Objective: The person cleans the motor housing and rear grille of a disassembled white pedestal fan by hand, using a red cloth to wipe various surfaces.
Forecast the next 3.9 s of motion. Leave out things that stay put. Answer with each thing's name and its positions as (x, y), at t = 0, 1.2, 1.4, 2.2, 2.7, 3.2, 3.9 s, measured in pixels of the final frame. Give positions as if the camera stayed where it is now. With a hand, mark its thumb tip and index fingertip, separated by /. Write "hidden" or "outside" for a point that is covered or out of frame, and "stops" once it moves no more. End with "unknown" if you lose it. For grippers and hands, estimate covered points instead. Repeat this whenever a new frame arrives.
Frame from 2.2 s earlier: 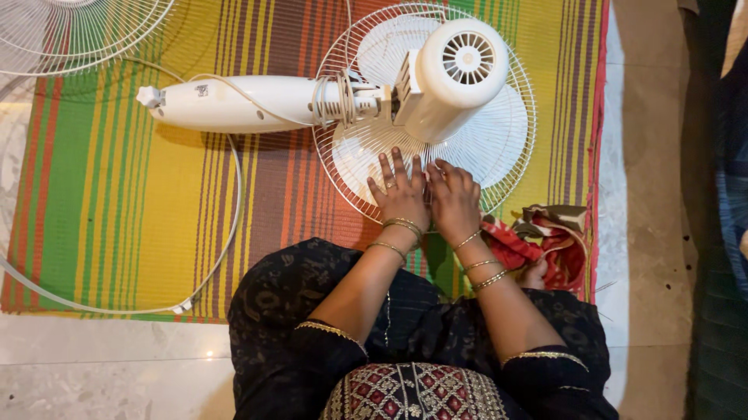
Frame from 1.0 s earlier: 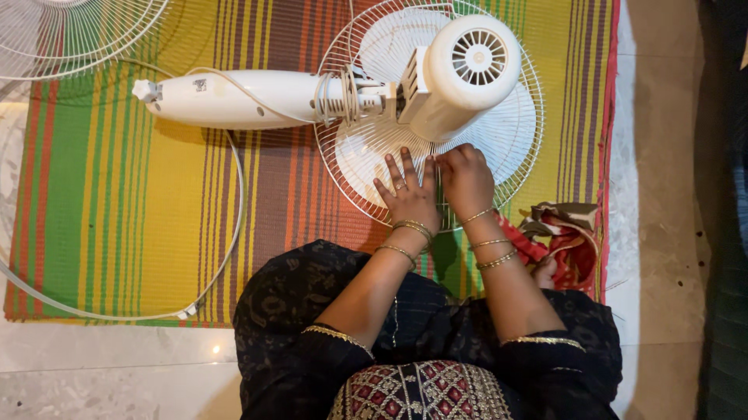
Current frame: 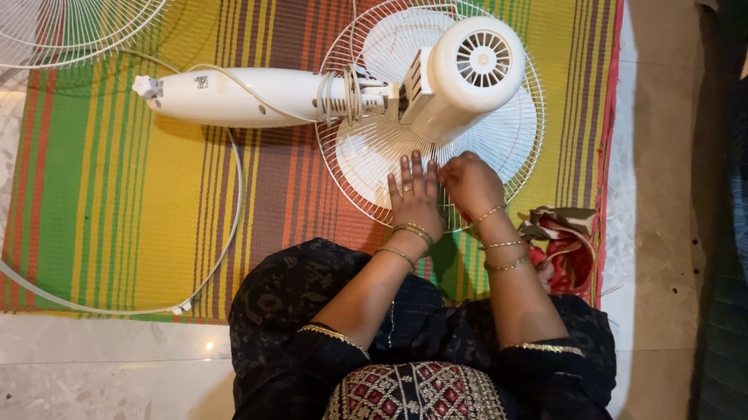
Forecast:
left hand: (435, 212)/(429, 157) (455, 215)/(436, 168) (455, 213)/(434, 167) (451, 218)/(435, 164) (451, 217)/(435, 164) (457, 210)/(436, 157) (442, 223)/(453, 160)
right hand: (445, 175)/(445, 174) (410, 190)/(422, 180) (411, 199)/(423, 179) (464, 149)/(464, 143) (456, 152)/(451, 146) (454, 159)/(448, 147) (463, 206)/(463, 178)

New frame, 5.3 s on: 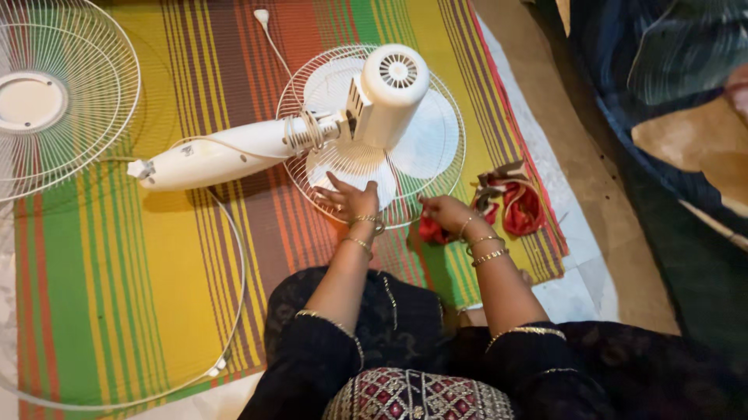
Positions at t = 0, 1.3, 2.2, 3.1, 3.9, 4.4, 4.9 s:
red patterned cloth: (497, 201) (500, 211) (483, 225) (479, 218) (471, 207) stops
white fan body with rear grille: (368, 126) (383, 126) (381, 126) (363, 119) stops
left hand: (374, 183)/(323, 174) (381, 216)/(357, 182) (365, 216)/(350, 193) (374, 169)/(355, 148) (392, 185)/(354, 147) (395, 190)/(355, 147) (391, 202)/(354, 147)
right hand: (429, 213)/(423, 205) (428, 210)/(432, 191) (432, 246)/(433, 239) (405, 205)/(407, 190) (390, 173)/(391, 151) (392, 179)/(394, 158) (396, 179)/(397, 152)

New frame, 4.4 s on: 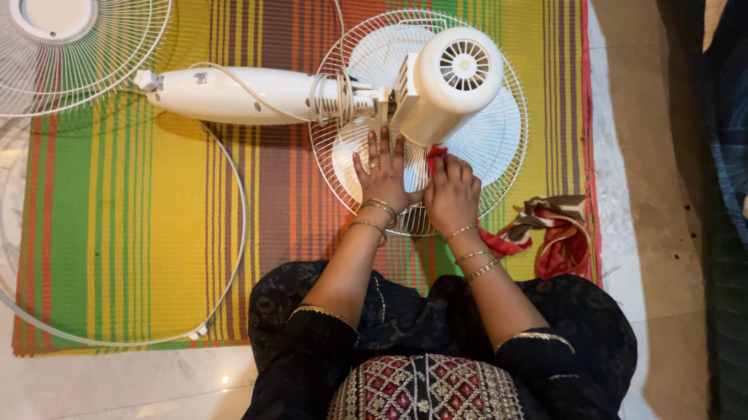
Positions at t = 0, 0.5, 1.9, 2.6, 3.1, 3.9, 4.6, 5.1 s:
left hand: (429, 192)/(396, 133) (422, 204)/(396, 133) (424, 210)/(399, 134) (423, 209)/(404, 137) (435, 186)/(403, 134) (430, 191)/(400, 137) (409, 185)/(372, 128) (409, 182)/(371, 130)
right hand: (430, 182)/(438, 158) (434, 180)/(443, 150) (430, 201)/(429, 169) (434, 230)/(432, 199) (429, 247)/(428, 214) (415, 270)/(413, 237) (413, 200)/(418, 171) (407, 187)/(419, 152)

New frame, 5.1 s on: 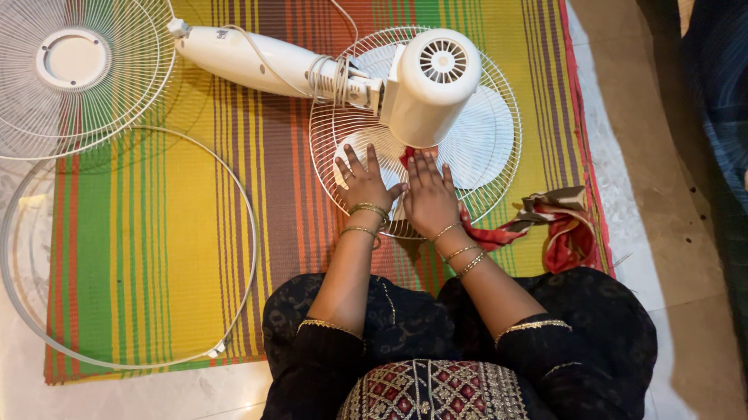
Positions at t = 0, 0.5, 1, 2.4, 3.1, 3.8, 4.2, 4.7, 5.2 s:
red patterned cloth: (505, 233) (504, 235) (502, 239) (504, 245) (501, 237) (503, 240) (503, 243) (505, 248) (508, 248)
left hand: (408, 189)/(368, 143) (401, 189)/(368, 143) (402, 183)/(371, 143) (395, 182)/(377, 158) (394, 182)/(377, 161) (384, 185)/(377, 159) (385, 186)/(377, 160) (397, 192)/(375, 161) (408, 194)/(375, 156)
right hand: (407, 192)/(414, 159) (404, 202)/(411, 168) (396, 229)/(410, 192) (404, 262)/(416, 227) (400, 192)/(410, 160) (416, 197)/(411, 182) (418, 214)/(409, 199) (420, 244)/(408, 226) (416, 261)/(408, 243)

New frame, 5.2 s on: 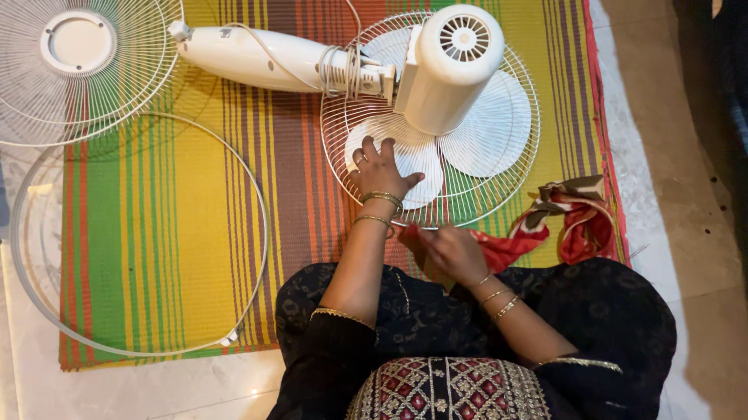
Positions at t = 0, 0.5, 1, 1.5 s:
red patterned cloth: (524, 236) (527, 225) (533, 219) (529, 223)
right hand: (428, 247)/(421, 229) (429, 159)/(426, 151) (432, 153)/(430, 144) (428, 173)/(427, 165)

